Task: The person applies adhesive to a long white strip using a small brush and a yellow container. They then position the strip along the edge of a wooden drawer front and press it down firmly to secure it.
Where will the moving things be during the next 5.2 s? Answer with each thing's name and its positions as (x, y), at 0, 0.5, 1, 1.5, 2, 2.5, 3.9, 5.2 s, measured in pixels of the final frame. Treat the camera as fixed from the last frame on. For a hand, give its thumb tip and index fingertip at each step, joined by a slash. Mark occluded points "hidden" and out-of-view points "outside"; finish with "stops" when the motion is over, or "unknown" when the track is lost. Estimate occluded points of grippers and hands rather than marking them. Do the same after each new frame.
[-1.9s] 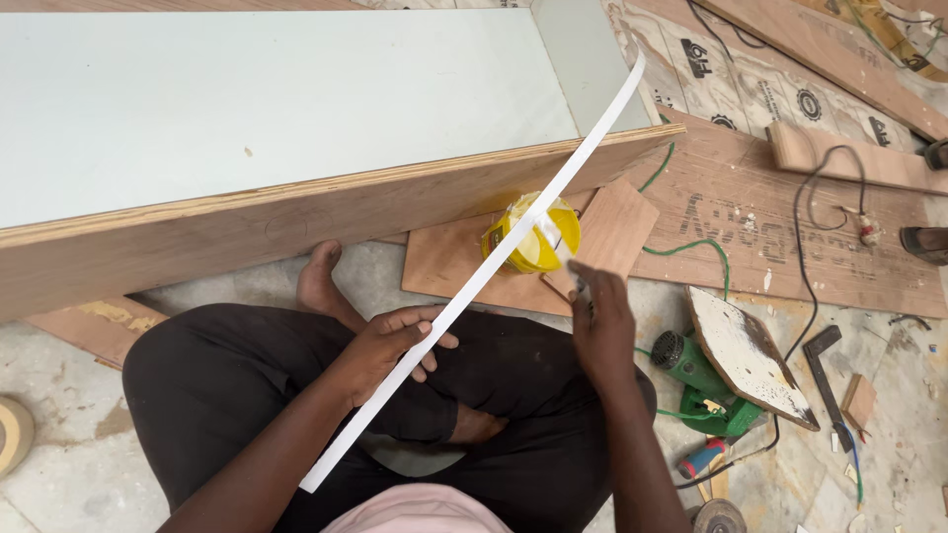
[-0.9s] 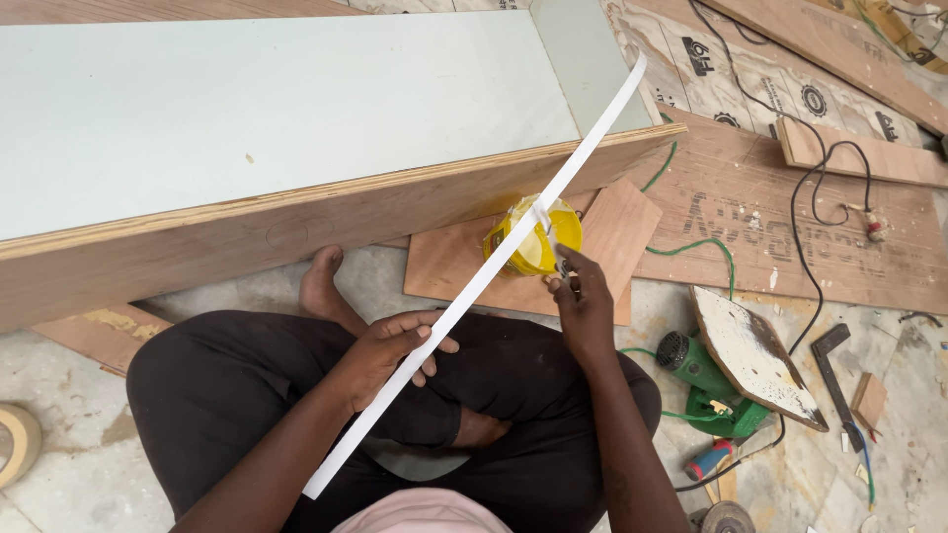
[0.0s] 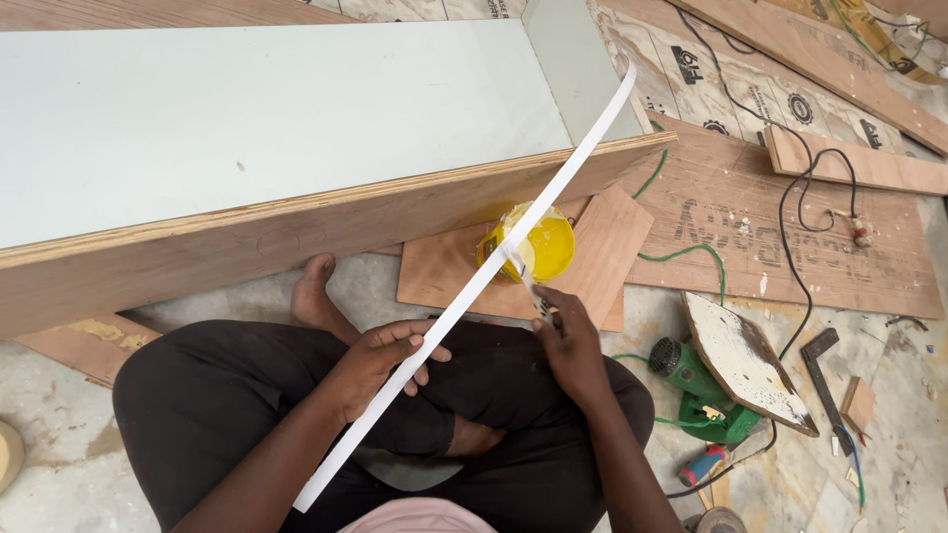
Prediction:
long white edge strip: (481, 280) (482, 278) (481, 275) (480, 279) (472, 288) (469, 297) stops
small flat white glue spreader: (530, 284) (547, 272) (540, 238) (583, 249) (594, 291) (522, 291) (552, 281) (547, 280)
right hand: (534, 323)/(538, 291) (570, 304)/(567, 282) (548, 248)/(546, 248) (607, 258)/(606, 251) (616, 309)/(608, 305) (531, 330)/(528, 316) (580, 321)/(573, 292) (568, 324)/(566, 297)

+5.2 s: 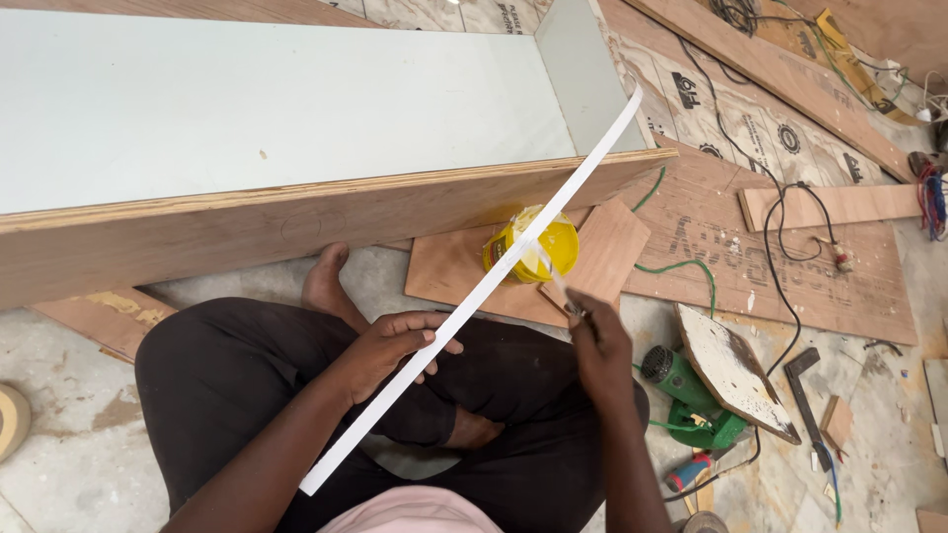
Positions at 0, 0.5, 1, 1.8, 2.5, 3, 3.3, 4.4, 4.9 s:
long white edge strip: (483, 290) (484, 290) (478, 297) (481, 298) (484, 293) (484, 288) (484, 290) (490, 283) (507, 263)
small flat white glue spreader: (555, 277) (529, 283) (500, 319) (508, 306) (506, 305) (489, 345) (533, 309) (567, 257) (574, 266)
right hand: (574, 320)/(573, 294) (557, 315)/(544, 290) (501, 363)/(509, 333) (541, 346)/(525, 316) (516, 344)/(515, 315) (498, 388)/(497, 354) (557, 354)/(547, 318) (584, 262)/(577, 257) (581, 231)/(571, 226)

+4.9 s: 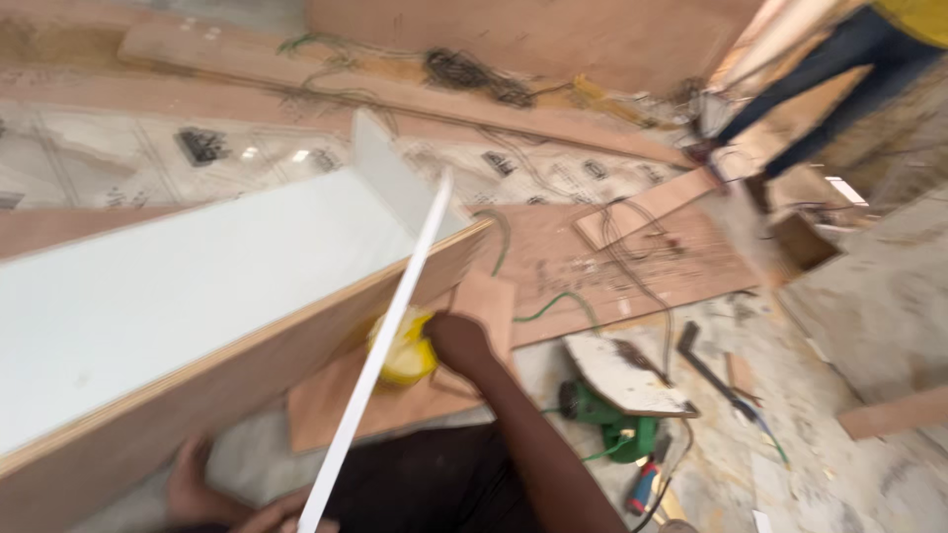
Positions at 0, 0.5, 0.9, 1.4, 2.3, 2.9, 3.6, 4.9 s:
long white edge strip: (364, 405) (375, 379) (343, 454) (340, 450) stops
small flat white glue spreader: (439, 371) (452, 373) (438, 412) (378, 452) (410, 418) (365, 469) (401, 457) (357, 523)
right hand: (435, 335)/(426, 335) (488, 373)/(480, 373) (459, 432)/(448, 418) (397, 503)/(395, 478) (443, 459)/(433, 430) (398, 501)/(384, 474) (447, 490)/(430, 467) outside/(372, 528)

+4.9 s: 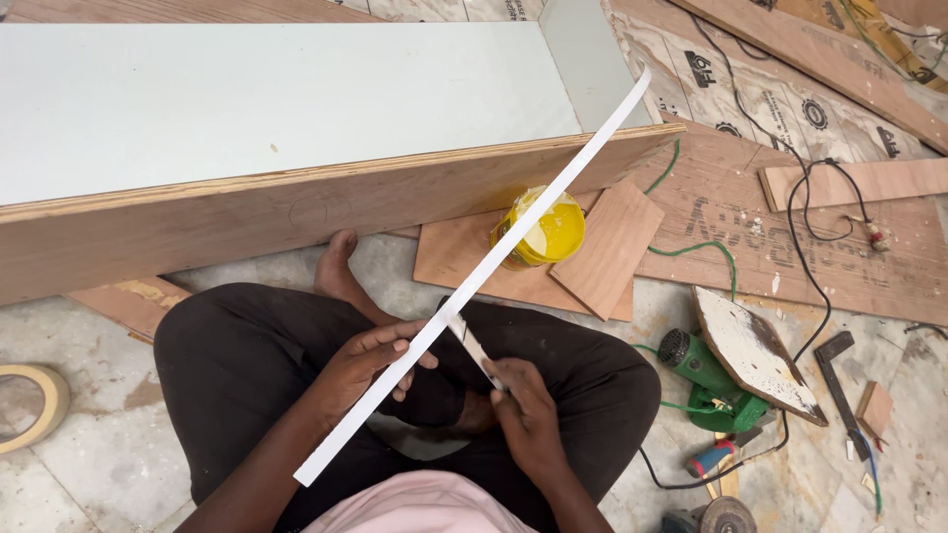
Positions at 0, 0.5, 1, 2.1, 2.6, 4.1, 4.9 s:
small flat white glue spreader: (476, 352) (548, 263) (478, 320) (460, 341) (489, 308) (461, 359) (479, 357)
left hand: (406, 341)/(429, 324) (409, 343)/(432, 324) (408, 343)/(433, 325) (400, 345)/(425, 338) (362, 392)/(393, 363) (372, 384)/(398, 356) (366, 380)/(397, 353)
right hand: (498, 390)/(487, 362) (563, 298)/(559, 271) (485, 370)/(486, 337) (506, 385)/(485, 353) (509, 357)/(500, 319) (493, 401)/(476, 370) (506, 412)/(492, 377)

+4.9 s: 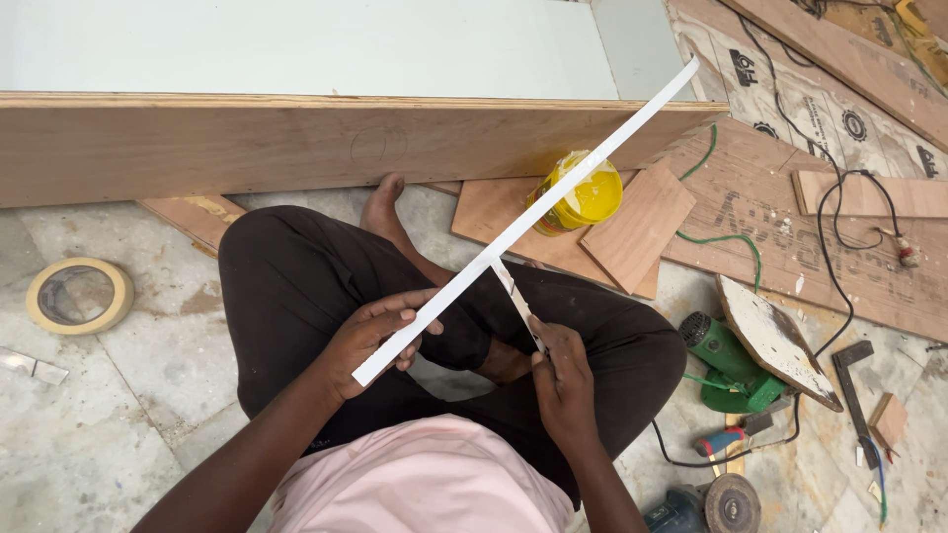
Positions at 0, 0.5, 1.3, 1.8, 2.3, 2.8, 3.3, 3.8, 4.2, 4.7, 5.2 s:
long white edge strip: (524, 224) (521, 227) (490, 252) (519, 234) (548, 228) (541, 227) (536, 219) (537, 220) (537, 226) stops
small flat white glue spreader: (518, 302) (624, 251) (595, 214) (666, 248) (554, 288) (509, 306) (486, 338) (515, 332) (541, 301) (491, 319) (557, 278)
left hand: (412, 309)/(438, 294) (398, 316)/(425, 303) (348, 349)/(376, 329) (366, 353)/(400, 327) (406, 351)/(445, 312) (406, 351)/(444, 311) (404, 349)/(440, 310) (397, 343)/(431, 310) (398, 347)/(434, 313) stops
right hand: (538, 356)/(530, 321) (657, 280)/(648, 260) (613, 218)/(607, 216) (700, 281)/(686, 267) (568, 339)/(567, 316) (507, 361)/(511, 334) (500, 391)/(494, 363) (549, 397)/(535, 361) (581, 354)/(562, 319) (546, 362)/(516, 328) (579, 325)/(569, 288)

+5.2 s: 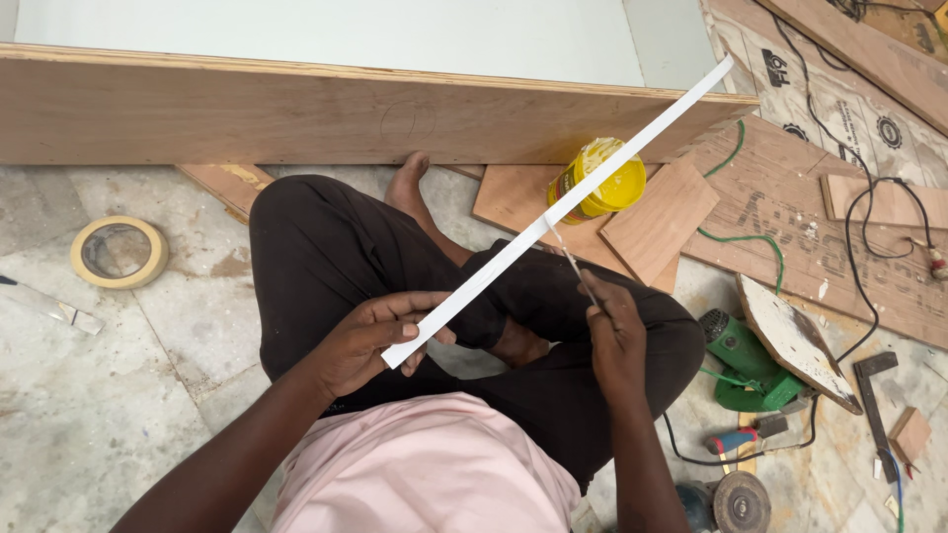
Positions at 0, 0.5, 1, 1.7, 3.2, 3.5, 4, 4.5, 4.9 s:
small flat white glue spreader: (573, 264) (513, 295) (549, 267) (561, 264) (526, 315) (487, 326) (493, 333) (496, 364) (515, 330)
left hand: (419, 324)/(452, 296) (420, 325)/(451, 297) (421, 328)/(454, 298) (416, 327)/(449, 299) (405, 346)/(447, 306) (404, 347)/(448, 306) (406, 341)/(460, 301) (411, 337)/(465, 297) (412, 334)/(468, 292)
right hand: (593, 311)/(585, 273) (540, 342)/(526, 310) (551, 320)/(555, 282) (576, 312)/(568, 268) (557, 366)/(542, 328) (532, 381)/(509, 345) (510, 394)/(503, 350) (546, 434)/(527, 394) (551, 392)/(532, 349)

